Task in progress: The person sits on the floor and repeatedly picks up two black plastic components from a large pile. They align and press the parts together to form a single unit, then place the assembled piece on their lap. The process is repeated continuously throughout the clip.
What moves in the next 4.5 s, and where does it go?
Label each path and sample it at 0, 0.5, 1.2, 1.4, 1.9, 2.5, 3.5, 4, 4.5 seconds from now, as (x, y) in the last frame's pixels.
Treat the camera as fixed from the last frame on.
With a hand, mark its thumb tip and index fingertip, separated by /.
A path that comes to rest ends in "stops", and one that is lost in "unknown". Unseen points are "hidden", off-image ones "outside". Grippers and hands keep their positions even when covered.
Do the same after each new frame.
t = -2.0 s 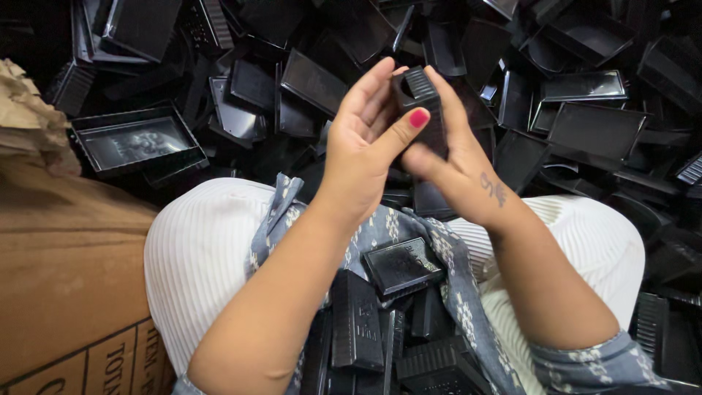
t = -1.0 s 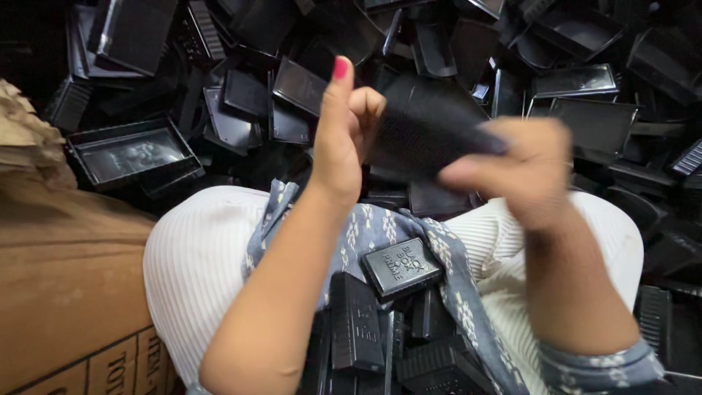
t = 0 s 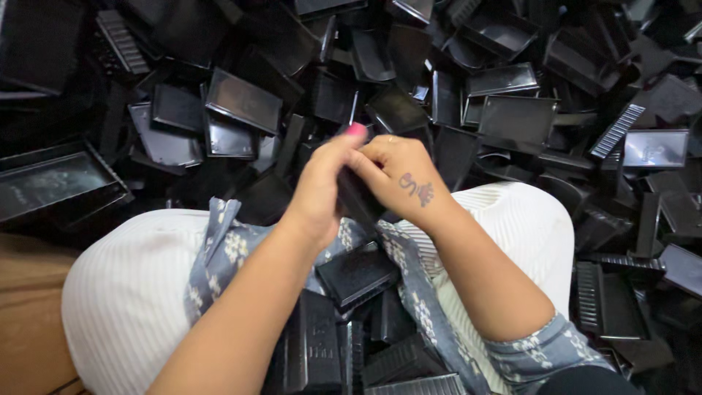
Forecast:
black plastic tray: (358, 197) (324, 169) (353, 151) (375, 160) (330, 146) (343, 169) (319, 211) hidden hidden
small black plastic cover: hidden hidden (561, 162) (569, 115) (355, 189) (400, 215) stops
left hand: (354, 129)/(368, 143) (311, 132)/(340, 151) (334, 133)/(355, 151) (362, 152)/(347, 140) (338, 127)/(346, 107) (376, 172)/(346, 133) (342, 176)/(338, 167) unknown
right hand: (345, 156)/(351, 157) (414, 98)/(439, 79) (548, 171)/(567, 149) (578, 112)/(599, 104) (365, 169)/(353, 138) (645, 132)/(698, 105) outside outside (672, 375)/(651, 362)

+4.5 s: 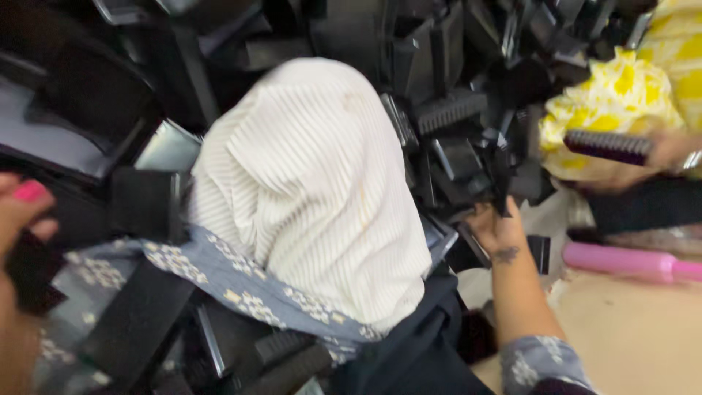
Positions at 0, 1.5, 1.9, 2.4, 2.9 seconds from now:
black plastic tray: hidden outside (5, 208) (17, 208) (26, 194)
right hand: (504, 180)/(489, 176) (487, 200)/(464, 187) (499, 178)/(466, 165) (494, 4)/(456, 4) outside

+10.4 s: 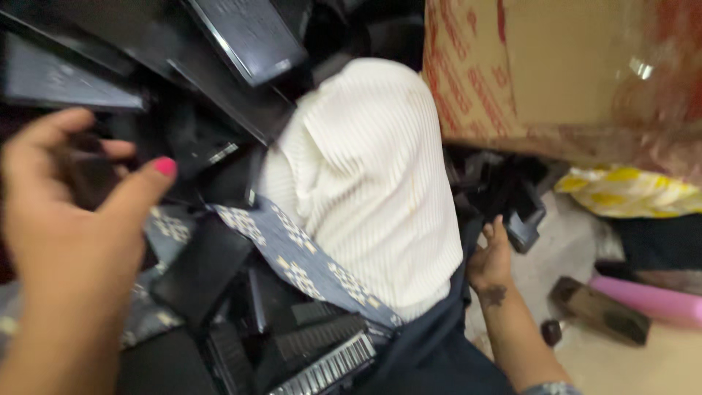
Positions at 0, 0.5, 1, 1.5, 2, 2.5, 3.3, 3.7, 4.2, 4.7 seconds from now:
black plastic tray: (93, 178) (132, 170) (101, 152) (79, 143) (47, 129) outside (28, 190) outside outside (8, 267)
black ribbed plastic case: hidden hidden (510, 189) outside (162, 121) (201, 128) (285, 300) stops
left hand: (169, 162)/(83, 112) (193, 171)/(111, 120) (155, 150)/(59, 110) outside (52, 147)/outside outside outside (3, 189)/outside (10, 229)/outside outside
right hand: (502, 217)/(474, 216) (466, 143)/(492, 114) (492, 200)/(505, 170) (269, 78)/outside (166, 208)/(126, 63) (184, 197)/(164, 83) (157, 55)/outside outside (70, 257)/outside (34, 266)/outside

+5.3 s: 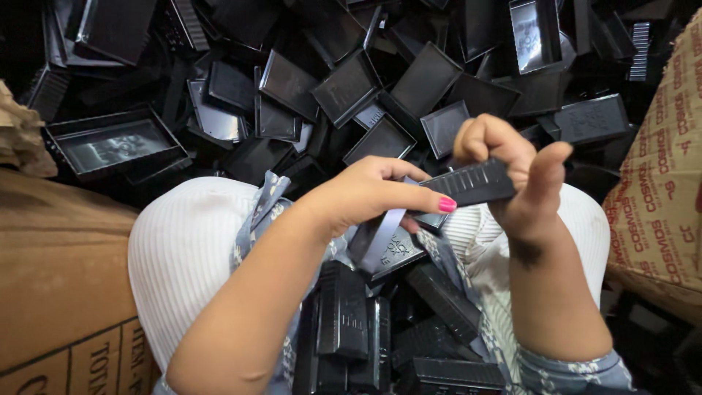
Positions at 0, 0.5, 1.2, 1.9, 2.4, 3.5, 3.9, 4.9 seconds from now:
black plastic tray: (377, 239) (407, 236) (421, 239) (345, 145) (387, 133) (420, 125) (411, 148) (486, 167)
black ribbed plastic sleeve: (466, 184) (470, 188) (478, 186) (455, 258) stops
black ribbed plastic sleeve: hidden hidden hidden hidden (427, 101) (441, 116) (426, 146) (498, 161)
left hand: (439, 205)/(438, 197) (455, 184)/(453, 199) (461, 187)/(462, 183) (314, 85)/(341, 101) (378, 116)/(340, 99) (423, 158)/(410, 83) (425, 170)/(407, 111) (409, 151)/(374, 119)
right hand: (569, 152)/(487, 169) (570, 125)/(496, 166) (599, 116)/(513, 173) (439, 185)/(436, 152) (404, 140)/(441, 88) (447, 151)/(446, 73) (401, 204)/(415, 93) (499, 181)/(489, 85)

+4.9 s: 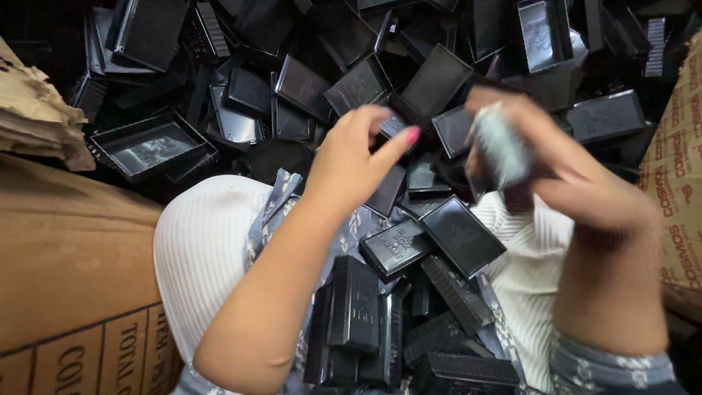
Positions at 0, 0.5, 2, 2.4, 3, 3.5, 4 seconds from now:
black plastic tray: (491, 154) (384, 216) stops
black ribbed plastic sleeve: (503, 148) (384, 216) stops
black plastic tray: (385, 191) (389, 169) (370, 115) (397, 107) (429, 115) (557, 107) (584, 83)
black ribbed plastic sleeve: hidden (466, 165) (420, 114) (420, 109) (440, 113) (551, 103) (569, 83)
left hand: (419, 146)/(385, 117) (398, 199)/(363, 164) (392, 117)/(360, 102) (411, 124)/(404, 97) (434, 163)/(423, 85) (306, 177)/(275, 171) (311, 176)/(281, 160)
right hand: (507, 171)/(496, 78) (451, 189)/(470, 133) (427, 140)/(452, 88) (438, 136)/(431, 93) (427, 182)/(447, 81) (489, 140)/(550, 76) (527, 126)/(565, 72)

